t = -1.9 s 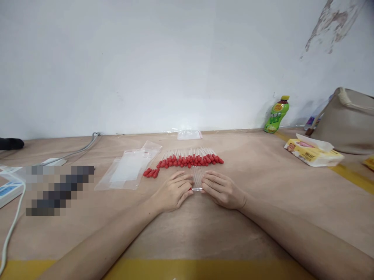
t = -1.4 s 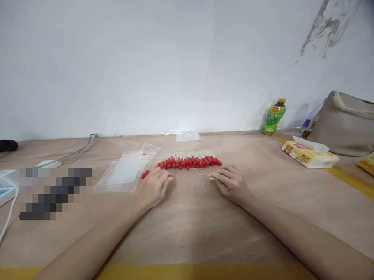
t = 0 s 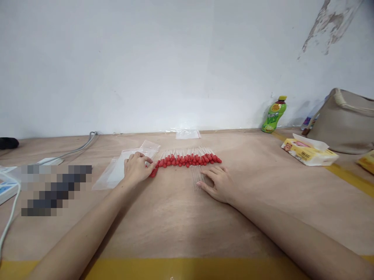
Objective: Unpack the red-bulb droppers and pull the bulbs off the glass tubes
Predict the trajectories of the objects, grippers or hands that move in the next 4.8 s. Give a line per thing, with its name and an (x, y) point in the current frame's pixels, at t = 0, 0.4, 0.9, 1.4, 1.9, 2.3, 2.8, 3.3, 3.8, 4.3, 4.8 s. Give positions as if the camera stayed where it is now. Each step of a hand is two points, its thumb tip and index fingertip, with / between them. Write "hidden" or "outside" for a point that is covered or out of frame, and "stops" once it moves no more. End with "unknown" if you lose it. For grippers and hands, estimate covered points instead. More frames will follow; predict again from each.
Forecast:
red rubber bulb: (157, 164) (157, 162) (187, 177) (190, 183) (190, 185) (190, 186) (189, 187) (151, 158) (141, 164) hidden hidden
glass dropper tube: (161, 155) (162, 154) (198, 175) (197, 182) (196, 184) (195, 186) (197, 187) (207, 166) (206, 175) hidden hidden
left hand: (156, 162)/(152, 164) (157, 160)/(153, 164) (183, 177)/(182, 176) (192, 187)/(195, 177) (193, 188)/(197, 182) (193, 188)/(194, 187) (189, 188)/(191, 189) (153, 160)/(155, 158) (150, 164)/(144, 164) (163, 163)/(158, 163) (160, 160)/(157, 161)
right hand: (199, 183)/(201, 174) (201, 179)/(202, 172) (204, 181)/(201, 165) (200, 183)/(198, 182) (198, 187)/(194, 185) (199, 188)/(196, 188) (205, 189)/(199, 186) (213, 173)/(210, 169) (213, 175)/(208, 174) (203, 178)/(203, 174) (206, 175)/(203, 171)

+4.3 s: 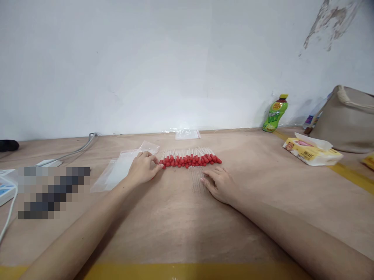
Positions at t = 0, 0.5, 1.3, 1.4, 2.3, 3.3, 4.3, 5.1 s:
red rubber bulb: (161, 163) (160, 163) (174, 169) (178, 173) (184, 182) (188, 190) (170, 180) (154, 171)
glass dropper tube: hidden (163, 154) (184, 161) (190, 164) (197, 181) (194, 190) (207, 176) (205, 177)
left hand: (162, 164)/(157, 164) (159, 161)/(156, 162) (169, 172)/(169, 173) (171, 175)/(172, 176) (181, 185)/(183, 176) (189, 193)/(193, 190) (172, 182)/(176, 182) (159, 171)/(159, 174)
right hand: (203, 179)/(203, 175) (206, 177)/(203, 172) (201, 177)/(198, 170) (202, 176)/(199, 169) (200, 181)/(199, 182) (198, 192)/(195, 193) (212, 180)/(206, 177) (211, 177)/(206, 176)

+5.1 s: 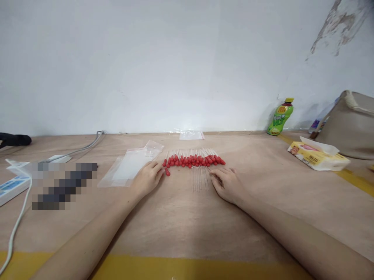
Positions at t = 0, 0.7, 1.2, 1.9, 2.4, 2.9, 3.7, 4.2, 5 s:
red rubber bulb: (165, 163) (164, 161) (160, 155) (188, 184) (192, 188) (191, 191) (159, 163) (158, 169) hidden
glass dropper tube: (168, 154) (167, 154) (164, 144) (198, 184) (197, 188) (197, 191) (213, 172) (209, 179) hidden
left hand: (163, 170)/(163, 173) (167, 159)/(162, 163) (161, 156)/(159, 158) (187, 188)/(187, 185) (194, 192)/(197, 187) (192, 194)/(195, 192) (160, 165)/(160, 162) (168, 166)/(163, 165) (168, 154)/(165, 160)
right hand: (215, 177)/(210, 176) (209, 180)/(207, 177) (205, 184)/(205, 174) (203, 185)/(199, 181) (199, 190)/(195, 187) (202, 194)/(198, 194) (221, 175)/(218, 174) (212, 179)/(210, 177) (213, 176)/(212, 168)

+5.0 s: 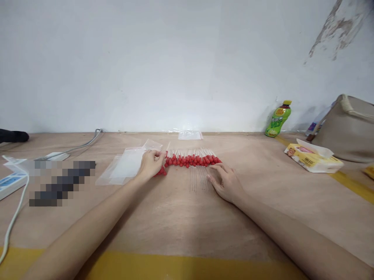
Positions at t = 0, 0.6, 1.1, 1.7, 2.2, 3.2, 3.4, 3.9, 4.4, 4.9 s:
red rubber bulb: (165, 156) (186, 186) (188, 190) (186, 193) (174, 182) (151, 165) hidden hidden hidden hidden
glass dropper tube: (168, 147) (196, 187) (193, 190) (193, 193) (208, 176) (208, 178) hidden hidden hidden hidden
red rubber bulb: hidden hidden hidden hidden hidden (169, 161) (169, 161) (174, 157) (178, 166) (189, 185)
glass dropper tube: hidden hidden hidden hidden hidden hidden hidden hidden (185, 157) (200, 184)
left hand: (166, 154)/(164, 159) (183, 188)/(181, 185) (189, 191)/(192, 187) (185, 195)/(190, 195) (172, 181)/(177, 180) (160, 162)/(157, 164) (172, 158)/(167, 159) (176, 154)/(172, 158) (173, 171)/(172, 172) (184, 187)/(185, 184)
right hand: (210, 176)/(210, 168) (200, 189)/(196, 185) (196, 191)/(192, 188) (196, 195)/(193, 195) (213, 178)/(209, 177) (214, 179)/(211, 179) (213, 179)/(211, 181) (211, 179)/(210, 181) (209, 174)/(206, 172) (203, 186)/(199, 182)

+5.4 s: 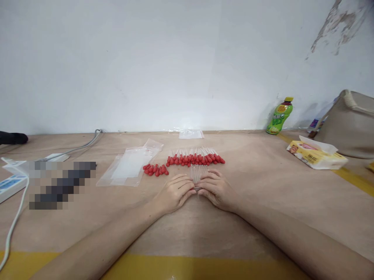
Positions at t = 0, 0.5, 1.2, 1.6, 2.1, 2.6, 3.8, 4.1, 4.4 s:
red rubber bulb: (193, 188) (191, 192) (141, 160) (144, 165) hidden hidden hidden hidden hidden
glass dropper tube: (199, 188) (198, 192) (215, 170) (211, 177) hidden hidden hidden hidden hidden
red rubber bulb: hidden hidden (169, 161) (169, 161) (169, 159) (164, 157) (197, 174) (195, 181) (192, 190)
glass dropper tube: hidden hidden hidden hidden (171, 151) (165, 147) (208, 177) (205, 181) (198, 191)
left hand: (194, 192)/(197, 188) (192, 194)/(194, 194) (146, 159)/(147, 155) (153, 161)/(151, 160) (171, 159)/(165, 161) (164, 155)/(161, 159) (184, 175)/(180, 178) (191, 182)/(191, 176) (193, 194)/(195, 189)
right hand: (200, 192)/(197, 189) (204, 194)/(199, 195) (221, 174)/(217, 171) (218, 176)/(212, 175) (212, 179)/(208, 176) (206, 182)/(205, 176) (209, 179)/(208, 179) (206, 184)/(205, 183) (200, 193)/(198, 191)

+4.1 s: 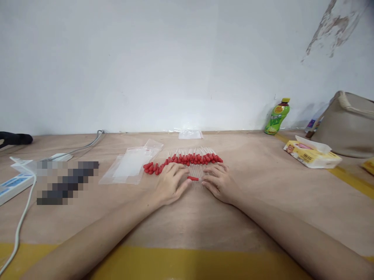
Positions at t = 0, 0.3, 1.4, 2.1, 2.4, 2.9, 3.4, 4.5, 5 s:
red rubber bulb: (193, 179) (190, 188) (173, 177) (153, 166) (148, 166) hidden hidden hidden hidden
glass dropper tube: (202, 180) (195, 189) (200, 180) (189, 171) (183, 175) hidden hidden hidden hidden
glass dropper with red bulb: hidden hidden hidden hidden hidden (168, 160) (173, 159) (190, 185) (191, 188)
left hand: (189, 180)/(189, 175) (190, 191)/(193, 187) (173, 177)/(177, 176) (161, 167)/(156, 165) (155, 162)/(153, 164) (166, 165)/(162, 165) (173, 161)/(167, 163) (180, 185)/(180, 183) (189, 191)/(194, 185)
right hand: (204, 182)/(202, 181) (198, 190)/(195, 188) (205, 182)/(202, 180) (194, 174)/(194, 178) (183, 176)/(186, 177) (192, 182)/(195, 175) (208, 178)/(209, 178) (201, 188)/(196, 173) (196, 190)/(191, 185)

